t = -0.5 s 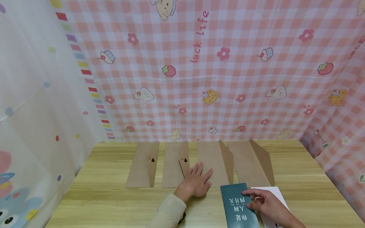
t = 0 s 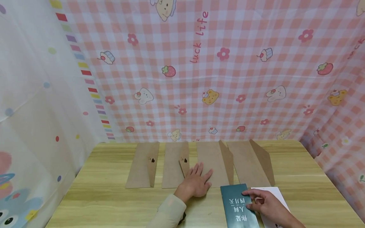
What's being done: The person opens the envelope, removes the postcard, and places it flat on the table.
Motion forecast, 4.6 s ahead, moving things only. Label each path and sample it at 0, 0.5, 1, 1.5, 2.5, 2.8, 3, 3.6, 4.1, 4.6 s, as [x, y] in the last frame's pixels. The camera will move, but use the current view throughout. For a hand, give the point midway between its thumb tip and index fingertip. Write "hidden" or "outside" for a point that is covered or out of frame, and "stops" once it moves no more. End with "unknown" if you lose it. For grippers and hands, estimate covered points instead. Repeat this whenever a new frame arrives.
dark green postcard: [238, 207] [237, 208] [236, 208] [235, 207] [237, 208] [236, 209] [236, 209] [232, 216] stops
right hand: [239, 197] [239, 197] [238, 196] [238, 197] [238, 198] [238, 198] [238, 198] [238, 197] [234, 188] [226, 175]

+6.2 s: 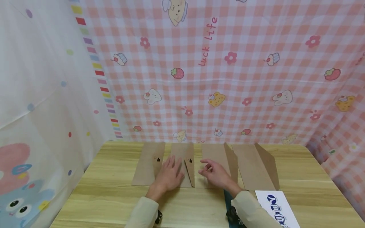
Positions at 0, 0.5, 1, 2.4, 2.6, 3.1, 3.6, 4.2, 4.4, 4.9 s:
right hand: [198, 164] [191, 167] [189, 168] [190, 168] [191, 167] [195, 165] [199, 164] [202, 168] [198, 164] [195, 159]

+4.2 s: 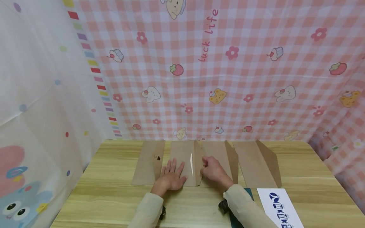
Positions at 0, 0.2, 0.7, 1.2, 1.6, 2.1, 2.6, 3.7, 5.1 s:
right hand: [203, 167] [199, 163] [196, 157] stops

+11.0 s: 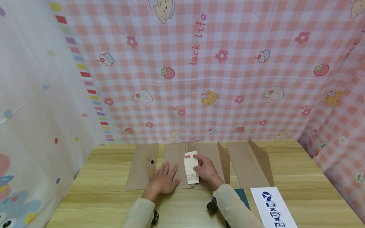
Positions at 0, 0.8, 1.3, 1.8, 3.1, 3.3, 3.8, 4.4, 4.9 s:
cream postcard with red text: [190, 168] [191, 168] [193, 168] [193, 168] [196, 168] [197, 168] [198, 167] [199, 167] [201, 167]
right hand: [193, 159] [194, 160] [195, 160] [196, 160] [200, 160] [200, 159] [201, 160] [203, 158] [204, 159]

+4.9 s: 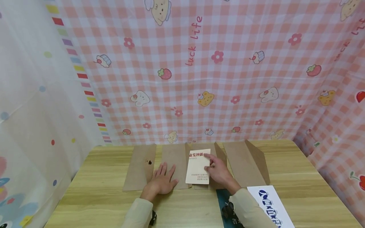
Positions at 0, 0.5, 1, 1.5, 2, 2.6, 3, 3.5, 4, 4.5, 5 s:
cream postcard with red text: [198, 167] [199, 167] [200, 169] [201, 170] [200, 174] [199, 180] [199, 184] [197, 192] [197, 200] [197, 203] [198, 205]
right hand: [202, 159] [203, 159] [204, 160] [204, 162] [203, 164] [202, 169] [202, 173] [200, 181] [199, 187] [198, 191] [199, 193]

